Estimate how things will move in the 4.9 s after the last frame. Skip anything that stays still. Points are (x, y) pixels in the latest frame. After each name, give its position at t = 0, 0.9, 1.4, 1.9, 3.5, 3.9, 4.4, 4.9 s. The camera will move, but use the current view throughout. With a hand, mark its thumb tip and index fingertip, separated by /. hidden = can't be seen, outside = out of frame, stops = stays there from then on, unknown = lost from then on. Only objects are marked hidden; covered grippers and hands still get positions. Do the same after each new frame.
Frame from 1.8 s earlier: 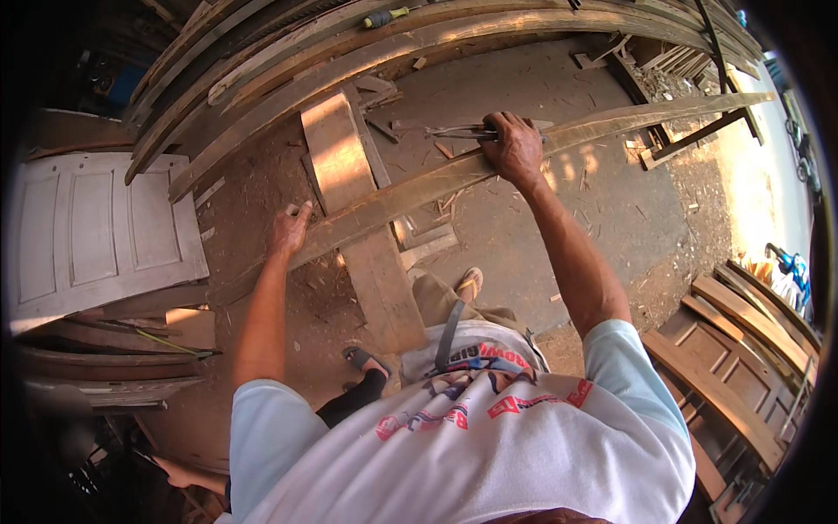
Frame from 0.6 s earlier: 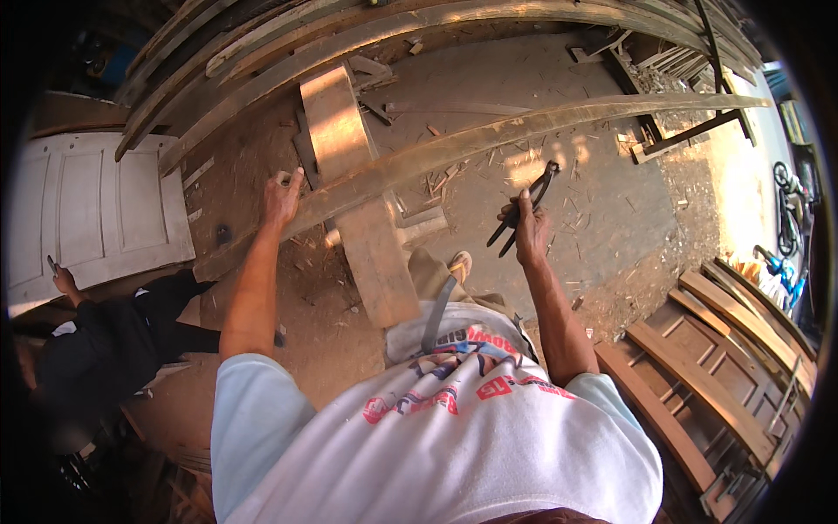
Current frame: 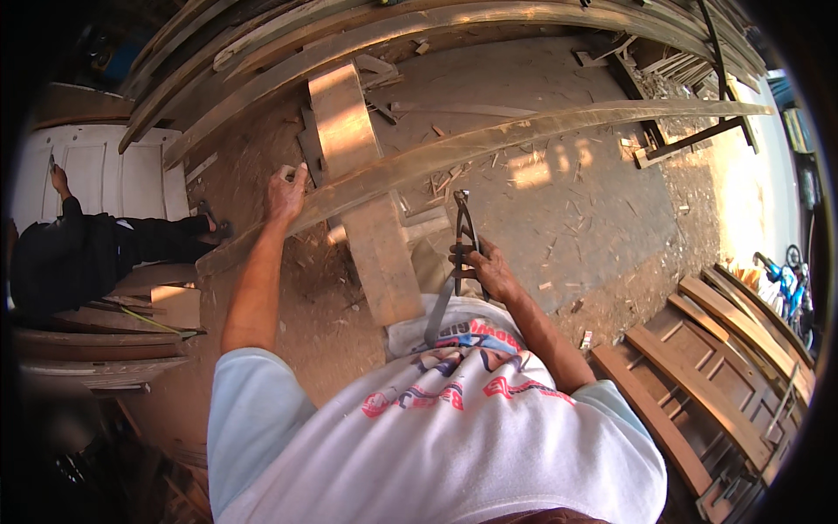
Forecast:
long wooden beam: (456, 149) (439, 156) (441, 157) (441, 157) (462, 152) (465, 143) (433, 158) (428, 162)
black metal pincers: (466, 238) (456, 221) (459, 217) (476, 214) (472, 237) (477, 247) (449, 235) (448, 215)
left hand: (303, 165)/(295, 177) (305, 168)/(298, 177) (306, 167)/(299, 176) (308, 168)/(300, 178) (328, 198)/(317, 181) (326, 220)/(316, 179) (325, 220)/(317, 183) (324, 224)/(313, 186)
right hand: (469, 254)/(461, 235) (465, 236)/(454, 219) (466, 231)/(459, 222) (480, 218)/(476, 219) (467, 242)/(457, 233) (475, 255)/(469, 239) (449, 244)/(445, 240) (448, 234)/(455, 218)

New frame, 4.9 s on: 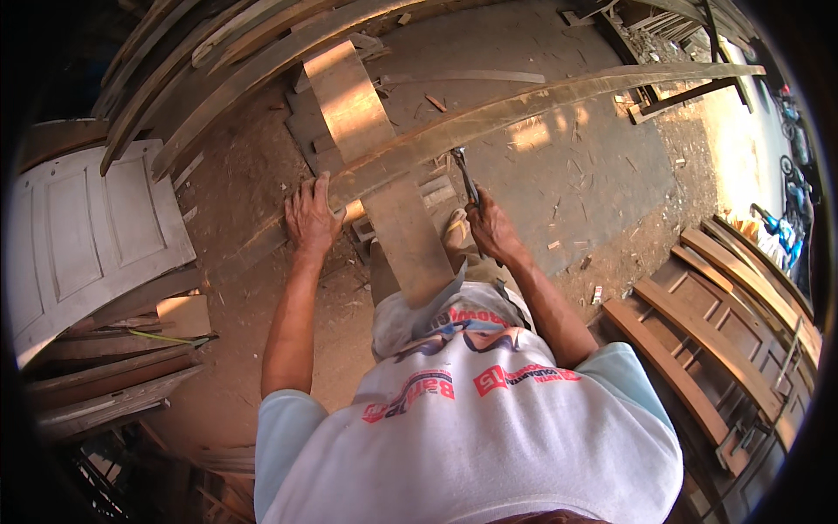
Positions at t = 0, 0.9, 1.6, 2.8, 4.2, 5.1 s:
long wooden beam: (443, 135) (427, 141) (442, 130) (506, 74) (515, 73) (550, 67)
black metal pincers: (470, 187) (443, 200) (465, 209) (528, 264) (611, 144) outside
left hand: (339, 210)/(324, 172) (357, 207)/(340, 170) (345, 206)/(332, 168) (328, 175)/(317, 152) (528, 111)/(525, 93) (502, 88)/(494, 81)
right hand: (473, 207)/(476, 189) (444, 191)/(441, 194) (465, 215)/(452, 202) (524, 260)/(515, 252) (609, 144)/(602, 155) outside

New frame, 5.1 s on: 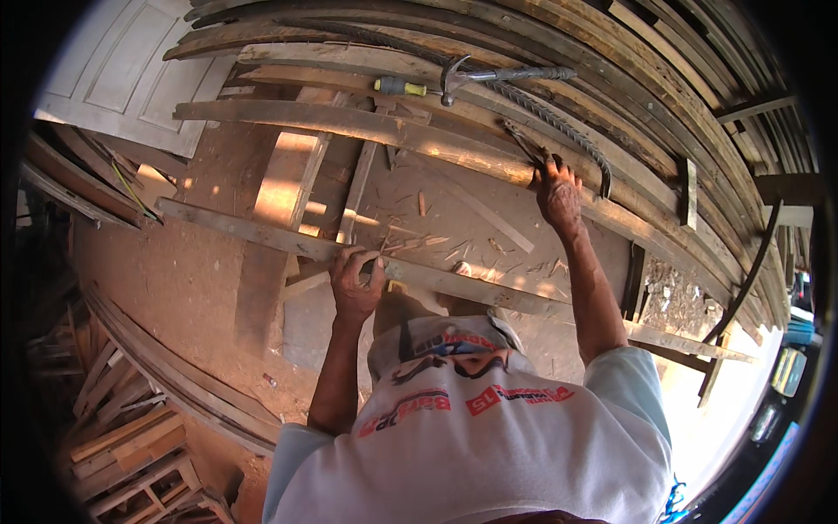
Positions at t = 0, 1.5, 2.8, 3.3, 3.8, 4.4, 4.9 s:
long wooden beam: (426, 276) (420, 273) (390, 269) (380, 260) stops
black metal pincers: (526, 145) (540, 158) stops
ribbed steel crowbar: (491, 81) (491, 81) (470, 164) (440, 244) (515, 319) (567, 463) (488, 352)
claw hammer: (498, 76) (551, 68) (575, 101) stops
left hand: (379, 262)/(374, 253) (389, 250)/(381, 250) (401, 240)/(381, 226) (462, 237)/(488, 247) (532, 349)/(533, 320) (537, 406)/(541, 391) (443, 321)/(434, 314)
right hand: (537, 174)/(548, 155) (549, 73)/(552, 68) (492, 187)/(509, 195) (488, 347)/(502, 335) (574, 398)/(596, 280) unknown

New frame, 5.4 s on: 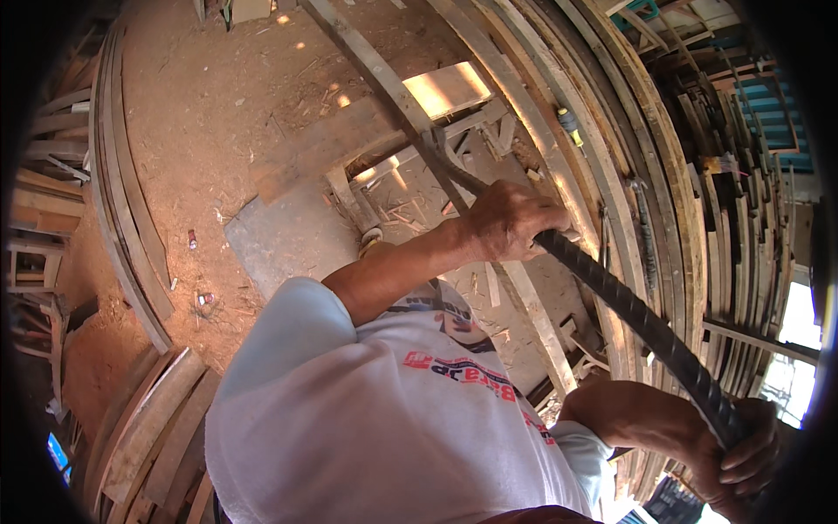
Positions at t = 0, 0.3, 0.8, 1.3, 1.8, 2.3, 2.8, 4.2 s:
long wooden beam: (465, 199) (465, 199) (465, 199) (465, 199) (465, 199) (471, 203) (436, 253) (436, 253)
ribbed steel crowbar: (596, 278) (572, 307) (583, 311) (581, 323) (506, 314) (499, 296) (483, 339) (495, 358)
left hand: (552, 248)/(557, 235) (539, 267)/(551, 264) (538, 263)/(551, 258) (532, 289)/(551, 283) (503, 315)/(510, 302) (441, 140)/(449, 133) (492, 237)/(524, 209) (585, 346)/(601, 331)
right hand: outside/(706, 517) (693, 485)/(671, 475) (687, 457)/(673, 457) (672, 469)/(661, 470) (568, 431)/(555, 433) (571, 440)/(555, 445) (555, 473)/(545, 472) (524, 418)/(518, 417)

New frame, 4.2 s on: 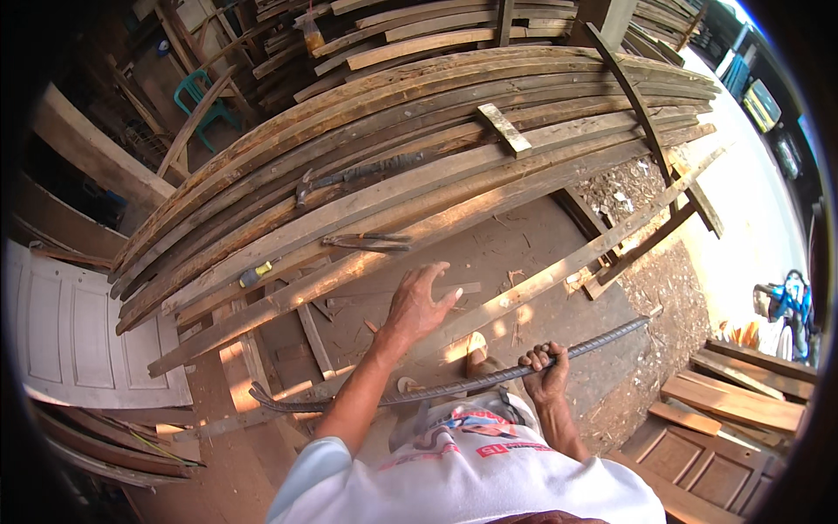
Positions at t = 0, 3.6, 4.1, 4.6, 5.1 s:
ribbed steel crowbar: (465, 385) (111, 439) (166, 421) (238, 393) (259, 405)
small whitish wood block: (503, 128) (218, 436) (214, 435) (209, 438) (215, 432)
left hand: (456, 290)/(444, 262) (231, 445)/(215, 443) (223, 443)/(215, 440) (220, 446)/(212, 445) (228, 441)/(219, 444)

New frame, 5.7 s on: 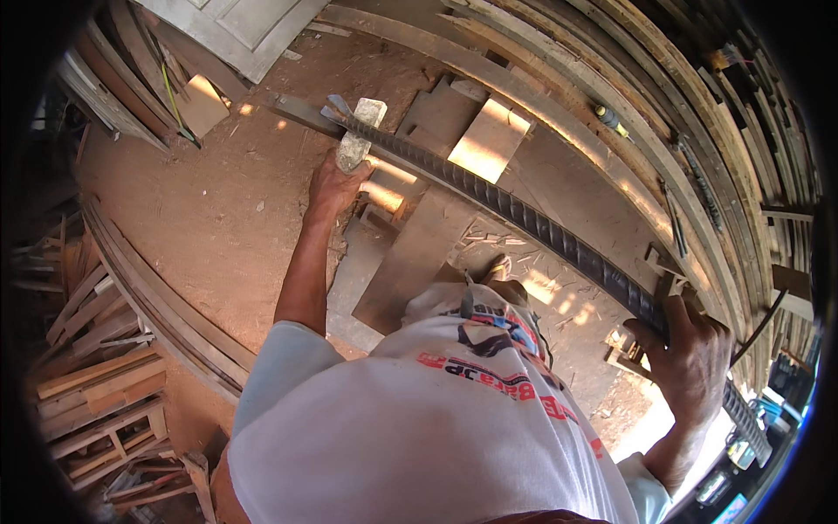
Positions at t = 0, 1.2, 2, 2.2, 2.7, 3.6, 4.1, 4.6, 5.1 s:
ribbed steel crowbar: (557, 238) (541, 263) (475, 249) (470, 247) (491, 278) (493, 271) (497, 273) (497, 269) (531, 300)
small whitish wood block: (357, 138) (361, 147) (358, 154) (370, 142) (514, 177) (393, 279) stops
left hand: (371, 165)/(349, 151) (371, 177)/(349, 157) (371, 185)/(342, 162) (382, 175)/(351, 156) (487, 201)/(482, 166) (353, 145)/(339, 128) (333, 126)/(336, 115) (458, 208)/(454, 172) (535, 337)/(542, 316)
right hand: (634, 325)/(669, 324) (601, 324)/(620, 323) (534, 326)/(540, 326) (540, 332)/(544, 332) (537, 351)/(541, 353) (542, 342)/(546, 345) (537, 348)/(543, 349) (542, 353)/(550, 356) (572, 389)/(584, 396)

